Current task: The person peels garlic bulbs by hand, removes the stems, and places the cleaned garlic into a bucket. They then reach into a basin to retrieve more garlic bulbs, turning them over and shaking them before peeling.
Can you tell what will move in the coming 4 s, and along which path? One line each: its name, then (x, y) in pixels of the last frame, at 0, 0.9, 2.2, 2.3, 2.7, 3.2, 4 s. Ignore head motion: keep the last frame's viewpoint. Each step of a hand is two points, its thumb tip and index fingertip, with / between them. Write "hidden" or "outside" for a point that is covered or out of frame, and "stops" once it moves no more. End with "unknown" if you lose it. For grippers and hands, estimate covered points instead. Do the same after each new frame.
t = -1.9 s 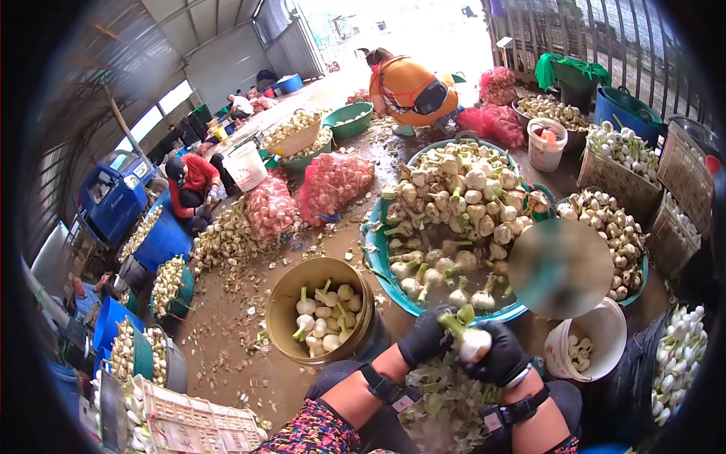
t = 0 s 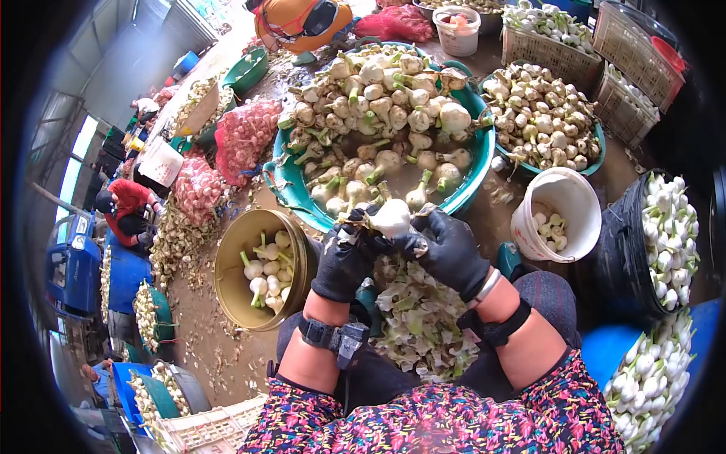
garlic bulb with green stem: hidden (399, 195) (411, 224) (414, 223) (413, 241) (424, 226) (417, 224)
left hand: (374, 233)/(377, 220) (410, 192)/(411, 181) (383, 232)/(392, 213) (384, 232)/(390, 212) (392, 239)/(397, 225) (387, 249)/(398, 237) (387, 229)/(393, 214)
right hand: (409, 230)/(410, 226) (425, 275)/(419, 269) (407, 228)/(405, 209) (408, 227)/(405, 207) (419, 217)/(399, 237) (429, 217)/(416, 207) (411, 241)/(413, 203)

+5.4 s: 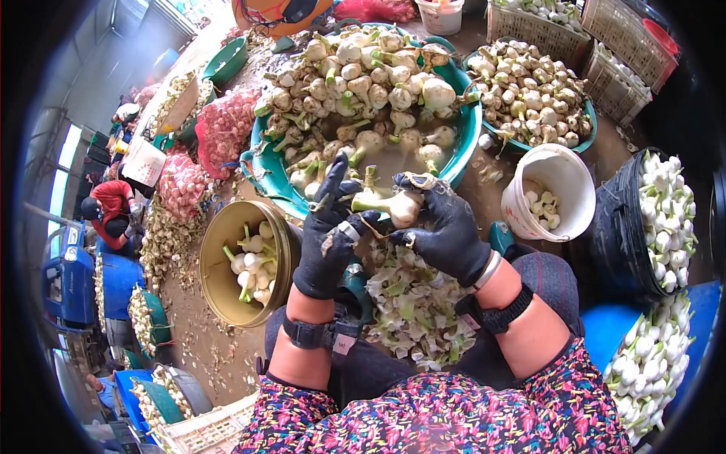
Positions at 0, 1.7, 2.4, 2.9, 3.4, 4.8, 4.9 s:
garlic bulb with green stem: (403, 208) (377, 196) (261, 199) hidden hidden hidden hidden
garlic bulb with green stem: hidden hidden (370, 202) (370, 202) (370, 202) (386, 185) (401, 209)
left hand: (377, 220)/(360, 172) (353, 209)/(361, 196) (245, 221)/(247, 202) (397, 240)/(371, 173) (382, 260)/(337, 180) (367, 175)/(376, 168) (362, 202)/(378, 193)
right hand: (396, 233)/(402, 181) (402, 217)/(406, 211) (431, 184)/(419, 196) (380, 270)/(370, 232) (405, 242)/(393, 215) (407, 223)/(415, 179) (390, 229)/(396, 180)

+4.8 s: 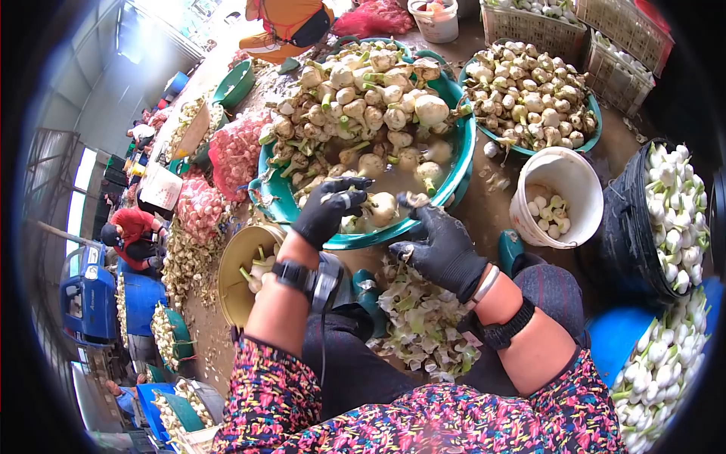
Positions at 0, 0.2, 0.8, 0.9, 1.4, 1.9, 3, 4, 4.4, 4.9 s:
garlic bulb with green stem: (381, 208) (391, 233) (384, 232) (387, 231) (387, 240) (392, 235) (391, 254) (324, 224) hidden hidden
left hand: (361, 201)/(370, 192) (354, 229)/(367, 220) (360, 243)/(365, 233) (364, 248)/(368, 237) (356, 248)/(362, 226) (356, 246)/(366, 235) (361, 262)/(369, 244) (286, 240)/(295, 219) (318, 227)/(319, 215) (351, 218)/(362, 210)
right hand: (396, 246)/(403, 203) (377, 254)/(383, 206) (372, 260)/(372, 213) (376, 256)/(376, 213) (380, 240)/(379, 215) (397, 219)/(379, 223) (386, 245)/(378, 222) (407, 246)/(401, 236) (392, 273)/(392, 258) (379, 250)/(387, 202)

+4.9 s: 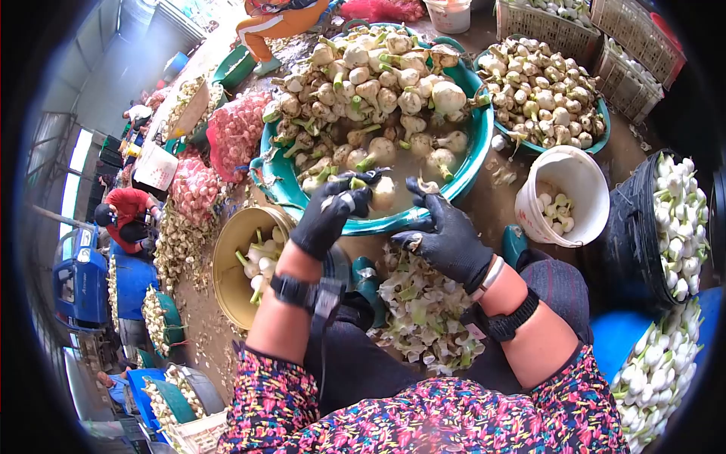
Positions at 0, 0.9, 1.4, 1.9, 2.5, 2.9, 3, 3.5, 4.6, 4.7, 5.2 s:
garlic bulb with green stem: (381, 193) (399, 225) (407, 230) (407, 248) (398, 229) (351, 215) (353, 217) hidden hidden hidden hidden
garlic bulb with green stem: hidden (347, 187) (347, 187) (347, 187) (347, 187) (347, 187) (347, 187) (347, 187) (391, 224) (392, 221) (405, 223)
left hand: (364, 202)/(376, 194) (379, 236)/(387, 219) (377, 240)/(385, 231) (378, 236)/(381, 226) (372, 232)/(381, 218) (330, 226)/(340, 211) (332, 231)/(341, 216) (266, 231)/(267, 218) (363, 226)/(371, 216) (365, 228)/(374, 222) (381, 237)/(383, 226)
right hand: (398, 238)/(407, 187) (392, 247)/(399, 198) (421, 206)/(402, 218) (413, 241)/(397, 239) (430, 203)/(428, 189) (401, 262)/(404, 248) (393, 236)/(400, 232) (400, 263)/(399, 254) (387, 249)/(395, 193) (390, 241)/(400, 188) (400, 219)/(410, 188)

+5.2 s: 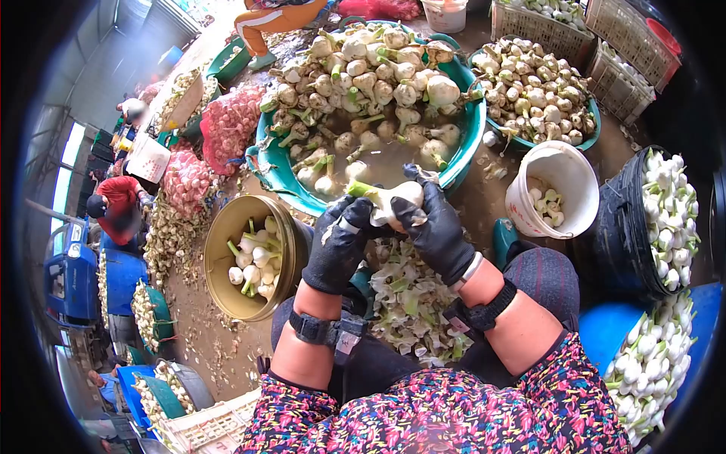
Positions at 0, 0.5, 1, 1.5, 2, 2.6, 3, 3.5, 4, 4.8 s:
garlic bulb with green stem: (402, 204) (402, 227) (402, 230) (368, 219) (354, 209) (346, 198) (281, 202) hidden hidden hidden
garlic bulb with green stem: (357, 171) (357, 171) (357, 171) (357, 171) (357, 171) (357, 171) (357, 171) (378, 179) (395, 196) (391, 206)
left hand: (378, 217)/(380, 208) (370, 220)/(380, 215) (373, 235)/(385, 229) (343, 220)/(347, 212) (330, 208)/(324, 189) (327, 207)/(340, 197) (258, 211)/(259, 199) (361, 195)/(359, 192) (358, 202)/(365, 187) (372, 204)/(377, 202)
right hand: (397, 200)/(406, 171) (407, 197)/(390, 203) (410, 194)/(385, 206) (409, 250)/(413, 244) (398, 253)/(394, 206) (466, 172)/(455, 166) (453, 214)/(444, 211) (428, 218)/(425, 202) (413, 209)/(411, 168) (387, 230)/(400, 177)

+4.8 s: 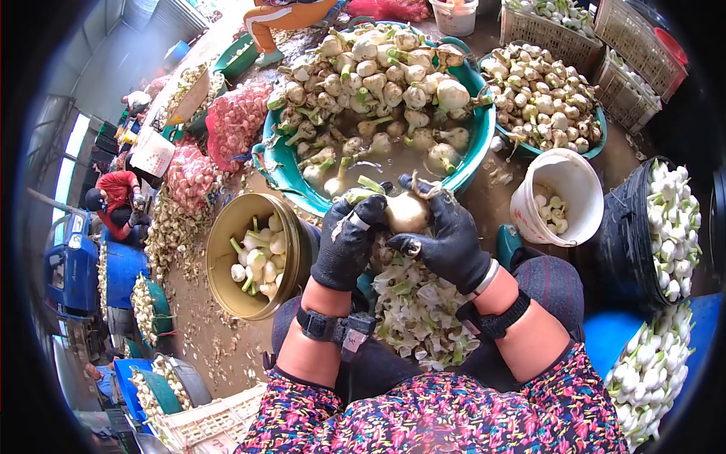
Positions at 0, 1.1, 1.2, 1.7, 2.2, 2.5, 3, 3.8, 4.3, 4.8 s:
garlic bulb with green stem: (406, 212) (412, 245) (418, 231) (360, 203) hidden hidden hidden hidden hidden hidden
garlic bulb with green stem: (442, 157) (442, 157) (442, 157) (442, 157) (442, 157) (442, 157) (434, 166) (415, 192) (426, 214) (431, 195)
left hand: (382, 208)/(386, 205) (382, 228)/(389, 216) (377, 230)/(388, 217) (346, 208)/(351, 197) (242, 217)/(243, 206) (420, 174)/(436, 156) (417, 178)/(428, 162) (398, 212)/(404, 197) (391, 212)/(397, 204) (392, 217)/(399, 206)
right hand: (396, 234)/(411, 181) (417, 216)/(391, 229) (424, 204)/(398, 213) (410, 250)/(409, 245) (426, 279)/(414, 269) (431, 232)/(429, 222) (436, 199)/(455, 150) (413, 202)/(412, 171) (444, 180)/(411, 200) (414, 215)/(429, 172)

